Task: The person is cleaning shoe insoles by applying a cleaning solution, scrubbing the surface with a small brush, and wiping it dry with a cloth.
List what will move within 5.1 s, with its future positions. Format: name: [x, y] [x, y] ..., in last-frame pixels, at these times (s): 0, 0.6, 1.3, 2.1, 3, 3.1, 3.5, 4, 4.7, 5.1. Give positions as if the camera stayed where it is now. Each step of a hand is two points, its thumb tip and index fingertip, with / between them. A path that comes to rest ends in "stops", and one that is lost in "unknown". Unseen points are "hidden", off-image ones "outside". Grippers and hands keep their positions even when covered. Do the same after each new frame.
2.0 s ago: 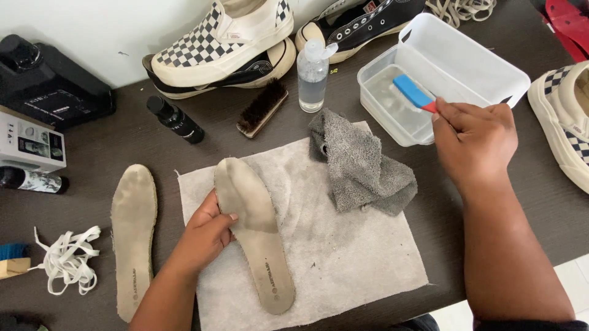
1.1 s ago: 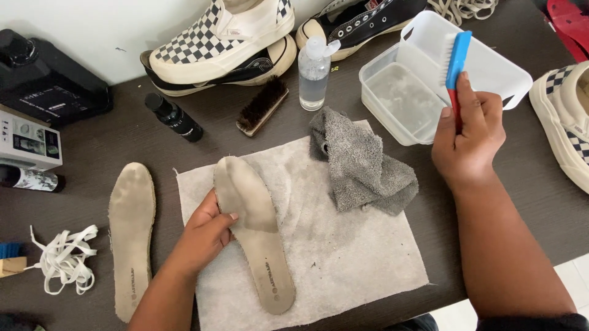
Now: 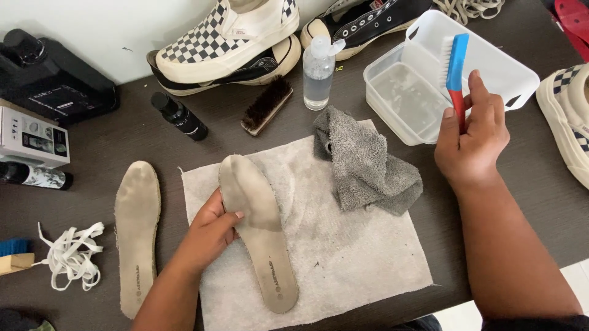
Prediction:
small blue and red brush: [455, 87] [454, 89] [447, 90] [444, 93] [444, 92] [447, 92] [446, 92] [444, 93] [445, 92] [438, 99]
right hand: [453, 108]/[478, 77] [453, 109]/[480, 75] [450, 110]/[456, 89] [448, 111]/[476, 77] [453, 109]/[454, 86] [450, 111]/[457, 86] [454, 111]/[470, 78] [454, 112]/[480, 78] [455, 110]/[461, 89] [452, 110]/[448, 95]

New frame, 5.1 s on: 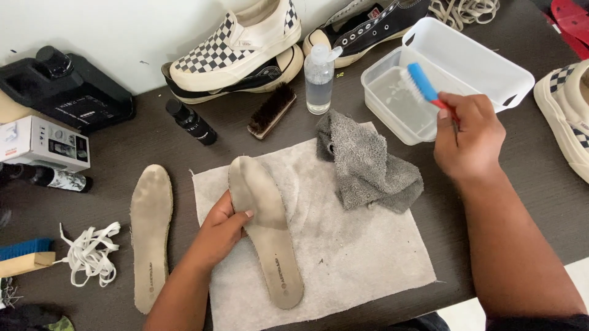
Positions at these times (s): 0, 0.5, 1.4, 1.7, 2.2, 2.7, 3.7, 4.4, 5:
beige insole: [269, 231] [269, 231] [268, 230] [269, 230] [269, 249] [300, 253] [277, 253] stops
small blue and red brush: [433, 99] [432, 100] [448, 93] [438, 98] [428, 140] [362, 206] [297, 206] [294, 232] [291, 241]
left hand: [250, 211]/[257, 189] [251, 210]/[258, 190] [250, 210]/[257, 189] [248, 210]/[258, 193] [268, 207]/[273, 196] [297, 227]/[294, 199] [292, 283]/[270, 203] stops
right hand: [447, 109]/[443, 96] [445, 112]/[442, 94] [460, 108]/[458, 89] [453, 109]/[446, 94] [446, 135]/[438, 137] [351, 179]/[381, 191] [282, 187]/[293, 186] [283, 210]/[288, 208] [264, 236]/[286, 225]

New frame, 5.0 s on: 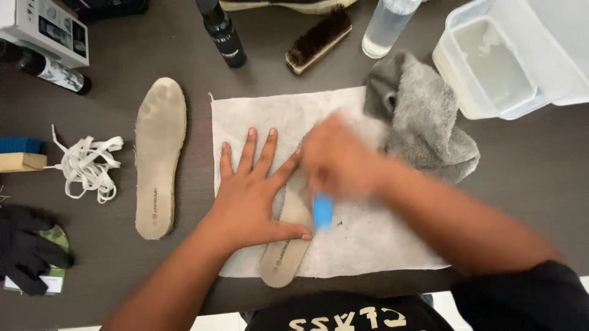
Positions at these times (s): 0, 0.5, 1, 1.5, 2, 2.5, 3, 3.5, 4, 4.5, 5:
small blue and red brush: [323, 200] [335, 158] [331, 198] [332, 180] [333, 155] [335, 182] [326, 215] [333, 180] [337, 165] [318, 195] [307, 210]
left hand: [311, 239]/[300, 150] [309, 239]/[301, 151] [311, 240]/[300, 152] [312, 238]/[301, 150] [311, 240]/[300, 151] [311, 238]/[299, 150] [313, 238]/[301, 148] [312, 238]/[300, 150] [309, 239]/[299, 150] [308, 251]/[300, 152] [307, 251]/[299, 150]
right hand: [295, 189]/[319, 181] [334, 123]/[346, 128] [311, 176]/[327, 179] [322, 155]/[329, 160] [325, 141]/[336, 141] [316, 154]/[334, 160] [311, 186]/[321, 187] [323, 157]/[330, 155] [337, 134]/[344, 136] [301, 177]/[306, 173] [294, 185]/[298, 187]

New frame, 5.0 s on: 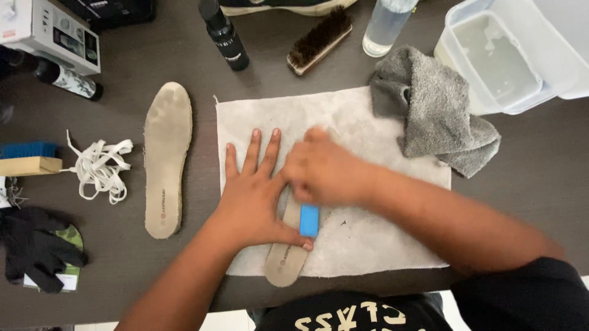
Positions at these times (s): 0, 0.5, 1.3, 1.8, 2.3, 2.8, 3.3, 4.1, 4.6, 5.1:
small blue and red brush: [310, 210] [317, 168] [332, 167] [331, 190] [329, 221] [333, 199] [337, 184] [328, 173] [331, 193] [331, 215]
right hand: [297, 185]/[301, 187] [314, 144]/[319, 140] [327, 139]/[335, 138] [308, 181]/[317, 168] [308, 197]/[313, 196] [309, 183]/[321, 179] [330, 160]/[334, 159] [322, 154]/[324, 152] [309, 189]/[317, 178] [316, 185]/[325, 190]

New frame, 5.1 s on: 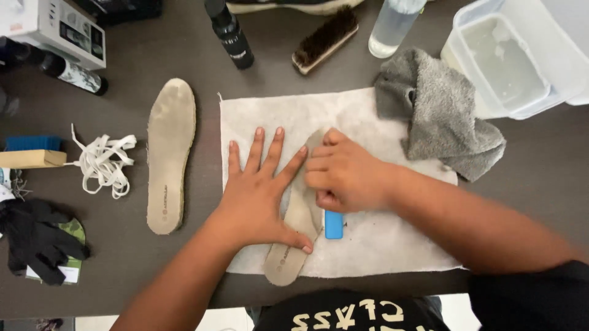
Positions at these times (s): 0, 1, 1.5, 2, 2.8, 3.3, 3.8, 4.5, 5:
small blue and red brush: [333, 214] [341, 161] [338, 164] [333, 199] [328, 210] [326, 204] [334, 165] [312, 205] [309, 197]
left hand: [313, 252]/[304, 147] [313, 250]/[305, 147] [313, 250]/[304, 146] [311, 252]/[304, 147] [311, 251]/[304, 147] [310, 252]/[304, 148] [311, 251]/[305, 146] [308, 253]/[301, 148] [308, 253]/[299, 159]
right hand: [319, 184]/[328, 189] [338, 135]/[345, 133] [336, 138]/[340, 137] [315, 183]/[316, 179] [316, 189]/[315, 190] [314, 177]/[320, 179] [336, 137]/[344, 133] [304, 184]/[300, 179] [302, 179]/[298, 175]

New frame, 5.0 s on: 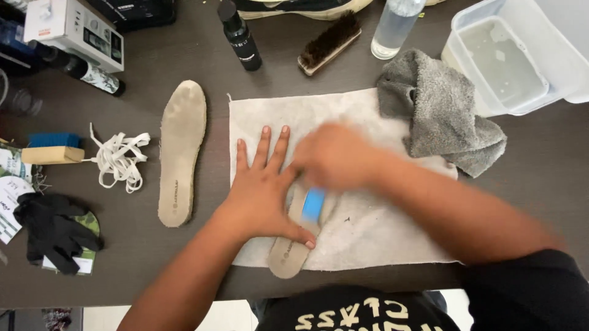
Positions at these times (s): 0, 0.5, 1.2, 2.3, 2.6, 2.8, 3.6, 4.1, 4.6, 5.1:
small blue and red brush: [315, 194] [331, 157] [311, 210] [326, 216] [329, 219] [337, 193] [347, 167] [352, 128] [345, 114] [346, 119]
left hand: [313, 248]/[305, 158] [316, 248]/[310, 145] [313, 252]/[307, 149] [314, 249]/[308, 146] [314, 249]/[310, 145] [314, 250]/[310, 146] [314, 251]/[311, 146] [313, 251]/[310, 148] [302, 184]/[303, 157] [291, 174]/[299, 170]
right hand: [308, 176]/[304, 172] [332, 131]/[342, 124] [302, 188]/[299, 182] [317, 194]/[320, 187] [320, 198]/[324, 192] [332, 171]/[339, 167] [348, 141]/[357, 137] [358, 94]/[377, 109] [354, 121]/[354, 112] [399, 105]/[411, 69]

